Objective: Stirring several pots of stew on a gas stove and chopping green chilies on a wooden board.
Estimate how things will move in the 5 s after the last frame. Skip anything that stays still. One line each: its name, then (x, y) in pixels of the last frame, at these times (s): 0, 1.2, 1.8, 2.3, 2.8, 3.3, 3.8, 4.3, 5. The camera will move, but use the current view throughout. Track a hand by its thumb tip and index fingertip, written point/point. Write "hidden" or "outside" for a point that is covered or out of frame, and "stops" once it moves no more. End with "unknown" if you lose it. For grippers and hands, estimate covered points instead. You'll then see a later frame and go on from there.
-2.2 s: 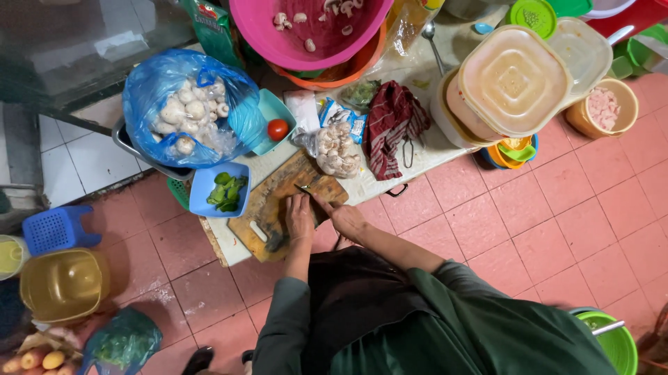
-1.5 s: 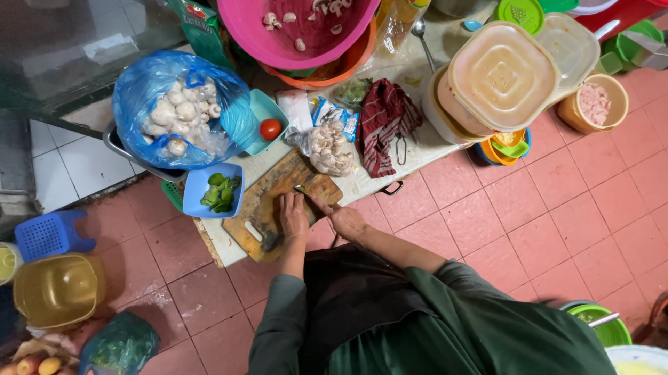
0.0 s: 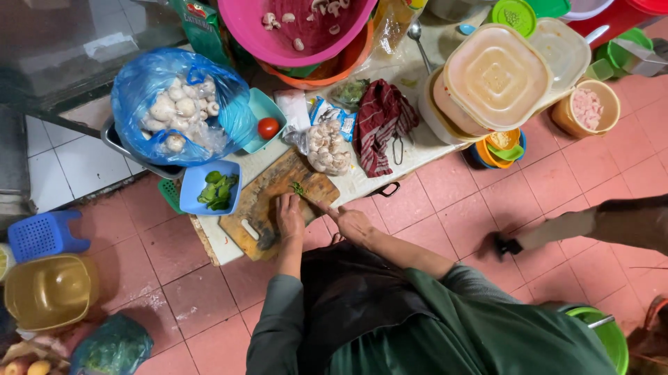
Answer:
right hand: (338, 230)/(321, 199) (337, 220)/(316, 199) (334, 216)/(315, 198) (328, 215)/(307, 194) (332, 217)/(313, 199) (336, 221)/(315, 201) (334, 238)/(319, 201) (342, 228)/(320, 204) (335, 221)/(312, 205)

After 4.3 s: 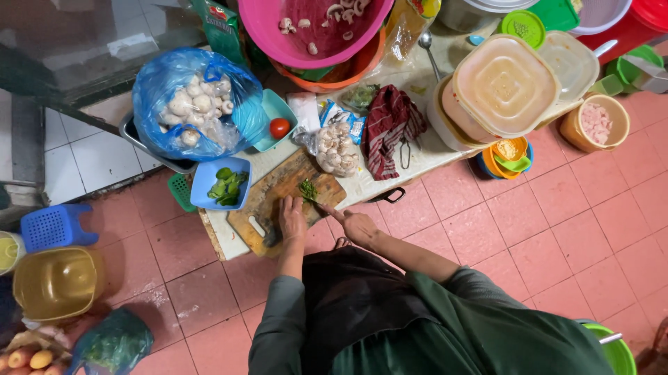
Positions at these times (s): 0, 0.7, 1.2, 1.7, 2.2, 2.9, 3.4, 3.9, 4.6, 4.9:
red-handled kitchen knife: (323, 208) (319, 208) (318, 208) (317, 210) (314, 211) (314, 212) (316, 211) (320, 208) (296, 204) (281, 192)
sliced green chili pile: (308, 190) (308, 190) (308, 190) (308, 190) (308, 190) (308, 190) (308, 190) (308, 191) (292, 179) (292, 179)
left hand: (300, 211)/(301, 200) (302, 212)/(300, 201) (299, 212)/(299, 201) (298, 210)/(299, 203) (295, 208)/(296, 205) (295, 208)/(295, 206) (295, 206)/(295, 205) (291, 209)/(291, 204) (234, 179)/(234, 176) (226, 184)/(223, 177)
right hand: (346, 230)/(325, 205) (339, 223)/(318, 206) (344, 222)/(322, 203) (343, 226)/(321, 207) (340, 226)/(318, 205) (338, 228)/(314, 205) (342, 229)/(319, 205) (341, 224)/(321, 203) (314, 226)/(300, 197) (287, 208)/(292, 175)

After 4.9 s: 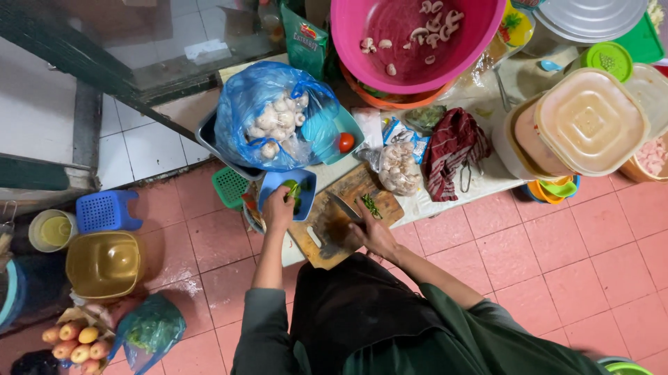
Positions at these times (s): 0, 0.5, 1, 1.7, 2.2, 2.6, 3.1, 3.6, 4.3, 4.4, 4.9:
red-handled kitchen knife: (349, 211) (309, 178) (327, 183) (343, 185) (348, 192) (353, 190) (348, 192) (328, 182) (383, 217) (377, 223) (387, 222)
bunch of green chili pieces: (292, 190) (294, 195) (319, 198) (330, 198) (340, 209) (342, 212) (340, 206) (318, 203) (343, 215) (341, 216) hidden
left hand: (291, 196)/(288, 189) (291, 202)/(288, 193) (287, 183)/(285, 176) (324, 199)/(327, 193) (339, 211)/(339, 205) (282, 193)/(283, 190) (279, 190)/(278, 184) (319, 209)/(316, 202) (341, 218)/(337, 213) (341, 218)/(337, 213) (358, 217)/(358, 216)
right hand: (354, 228)/(360, 195) (300, 197)/(305, 194) (318, 204)/(325, 203) (334, 204)/(338, 202) (344, 214)/(349, 212) (342, 217)/(348, 205) (340, 211)/(348, 210) (320, 209)/(328, 208) (395, 234)/(388, 212) (393, 236)/(382, 213) (406, 245)/(392, 216)

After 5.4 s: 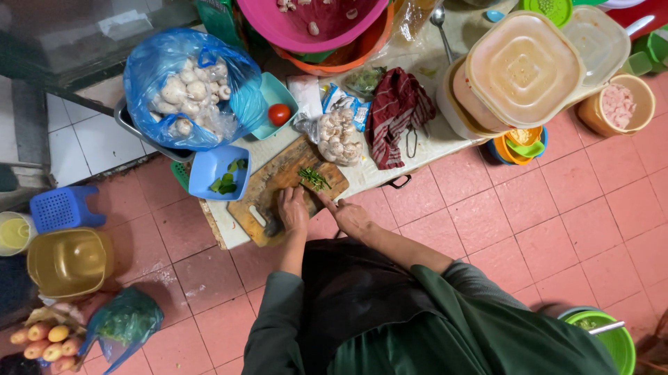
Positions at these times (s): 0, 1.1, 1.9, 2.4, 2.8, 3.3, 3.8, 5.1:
right hand: (342, 215)/(322, 191) (340, 227)/(321, 189) (343, 234)/(324, 194) (339, 220)/(318, 192) (332, 214)/(313, 189) (339, 224)/(316, 192) (343, 214)/(316, 189) (333, 232)/(312, 194)

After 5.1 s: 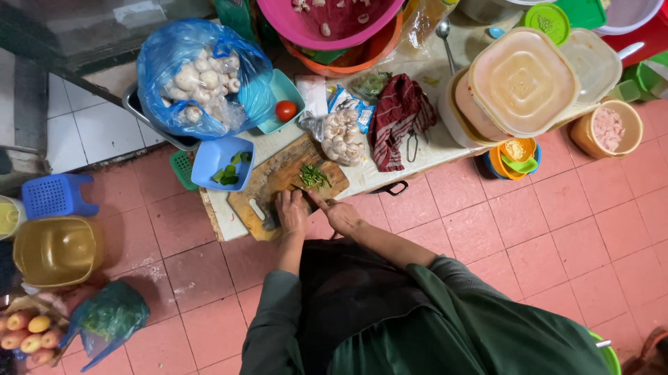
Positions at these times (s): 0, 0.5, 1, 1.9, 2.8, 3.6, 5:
red-handled kitchen knife: (314, 199) (316, 202) (319, 203) (317, 199) (314, 207) (316, 208) (328, 187)
left hand: (299, 199)/(300, 192) (301, 204)/(300, 194) (304, 203)/(301, 194) (300, 199)/(299, 196) (300, 202)/(299, 201) (298, 204)/(298, 202) (276, 202)/(273, 200)
right hand: (333, 232)/(314, 193) (336, 234)/(317, 195) (340, 227)/(320, 194) (337, 210)/(314, 190) (334, 232)/(313, 195) (340, 228)/(319, 198) (346, 197)/(327, 172)

